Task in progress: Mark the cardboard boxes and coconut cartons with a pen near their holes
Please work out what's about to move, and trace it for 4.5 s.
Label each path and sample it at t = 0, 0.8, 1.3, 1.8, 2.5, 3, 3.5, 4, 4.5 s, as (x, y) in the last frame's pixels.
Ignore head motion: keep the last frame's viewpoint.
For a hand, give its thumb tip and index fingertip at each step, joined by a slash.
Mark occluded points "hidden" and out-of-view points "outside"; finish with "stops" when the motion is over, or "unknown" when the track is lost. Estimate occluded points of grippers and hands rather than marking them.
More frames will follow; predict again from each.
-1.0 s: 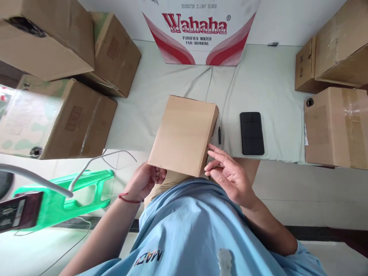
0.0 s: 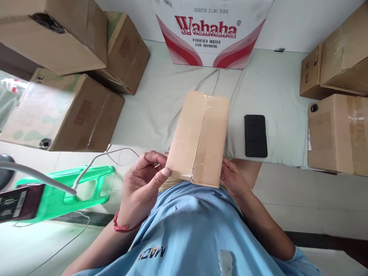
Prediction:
plain taped cardboard box with a torn corner: (199, 139) (198, 138) (206, 122) (217, 123) (226, 122) (237, 124) stops
black and grey pen: hidden hidden hidden hidden (231, 171) (322, 210) (256, 175) (274, 175) hidden
left hand: (171, 168)/(167, 165) (177, 167)/(185, 153) (203, 146)/(167, 104) (198, 135)/(181, 113) (188, 137)/(193, 128) (199, 147)/(206, 124) (208, 151)/(217, 126) (204, 151)/(215, 125) (204, 150)/(214, 124)
right hand: (215, 161)/(207, 160) (201, 172)/(196, 167) (216, 152)/(212, 153) (225, 152)/(226, 145) (229, 175)/(235, 177) (298, 187)/(288, 187) (228, 157)/(228, 152) (251, 172)/(243, 189) unknown

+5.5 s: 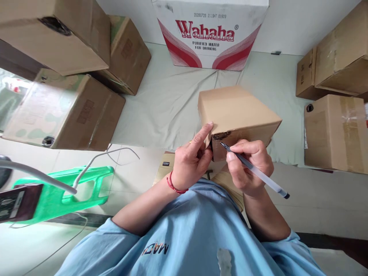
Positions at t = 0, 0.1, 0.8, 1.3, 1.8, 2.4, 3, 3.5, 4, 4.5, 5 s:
plain taped cardboard box with a torn corner: (237, 120) (238, 120) (238, 119) (238, 120) (238, 120) (236, 120) (219, 125) (198, 127) (214, 130) (211, 129) (211, 115)
black and grey pen: (255, 170) (251, 169) (261, 164) (259, 166) (242, 168) (253, 169) (271, 161) hidden hidden hidden hidden
black smartphone: (256, 134) (256, 134) (256, 134) (256, 134) (256, 134) (256, 134) (256, 134) (256, 134) (257, 134) (260, 158) hidden
left hand: (205, 148)/(214, 123) (205, 147)/(214, 123) (203, 146)/(213, 123) (203, 148)/(214, 124) (204, 147)/(213, 124) (201, 146)/(212, 123) (181, 137)/(187, 118) (162, 138)/(160, 135) (177, 147)/(178, 145) (176, 141)/(175, 140) (198, 145)/(197, 127)
right hand: (227, 155)/(230, 151) (225, 153)/(227, 150) (235, 145)/(241, 142) (235, 147)/(240, 145) (219, 153)/(221, 149) (229, 154)/(234, 149) (267, 149)/(269, 140) (235, 141)/(237, 128) (246, 147)/(263, 140) (251, 166)/(270, 154) (226, 182)/(265, 148)

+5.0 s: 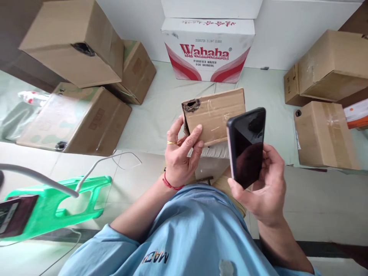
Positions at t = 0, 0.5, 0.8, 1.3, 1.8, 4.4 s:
plain taped cardboard box with a torn corner: (213, 117) (242, 117) (189, 113) (202, 120) (188, 140) (121, 114)
black smartphone: (247, 147) (209, 139) (220, 138) (241, 130) (263, 142) (260, 137)
left hand: (202, 144)/(201, 128) (203, 149)/(208, 140) (199, 145)/(209, 142) (198, 147)/(208, 138) (155, 152)/(159, 154) (114, 134)/(75, 132)
right hand: (228, 176)/(260, 144) (203, 163)/(234, 134) (205, 163)/(241, 134) (218, 159)/(261, 130) (250, 154)/(269, 144) (282, 153)/(286, 150)

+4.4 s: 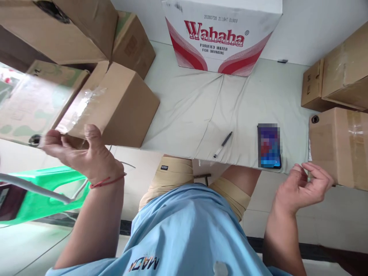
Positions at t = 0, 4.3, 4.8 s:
plain taped cardboard box with a torn corner: (109, 106) (56, 80) (56, 80)
left hand: (98, 132)/(51, 125) (182, 130)/(183, 122) (179, 133)/(181, 127)

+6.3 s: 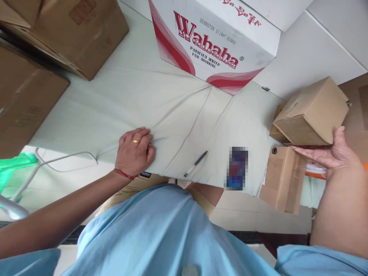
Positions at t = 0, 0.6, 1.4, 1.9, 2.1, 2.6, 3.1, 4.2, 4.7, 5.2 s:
small cardboard box with a circled corner hole: (312, 113) (317, 118) (183, 150) (167, 156) (196, 172) (201, 186) (191, 180) (181, 181) (192, 172) (174, 166)
left hand: (151, 146)/(155, 139) (151, 145)/(154, 139) (158, 156)/(168, 135) (135, 165)/(158, 143) (147, 207)/(166, 153) (158, 221)/(175, 158) (146, 177)/(178, 158) (150, 157)/(156, 155) (138, 156)/(170, 143) (106, 169)/(143, 141)
right hand: (330, 124)/(311, 129) (331, 143)/(323, 140) (208, 184)/(203, 162) (207, 195)/(208, 162) (205, 207)/(206, 172) (234, 185)/(223, 170) (232, 179)/(199, 174) (223, 180)/(210, 171) (217, 171)/(203, 168) (219, 174)/(219, 151)

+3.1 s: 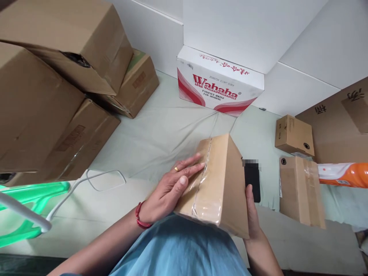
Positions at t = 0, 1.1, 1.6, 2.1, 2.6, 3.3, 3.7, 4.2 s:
small cardboard box with a circled corner hole: (215, 186) (207, 188) (216, 178) (201, 174) (193, 170) (180, 162) (179, 183) (186, 178)
left hand: (188, 179)/(206, 166) (188, 165)/(188, 166) (187, 162)/(198, 156) (166, 173)/(181, 155) (159, 159)/(169, 158) (153, 220)/(149, 136) (163, 154)/(172, 146) (182, 155)/(176, 149)
right hand: (248, 184)/(219, 183) (241, 185)/(227, 180) (235, 177)/(221, 178) (236, 179)/(233, 162) (204, 190)/(210, 167) (214, 178)/(221, 156) (211, 170)/(210, 168) (220, 178)/(215, 170)

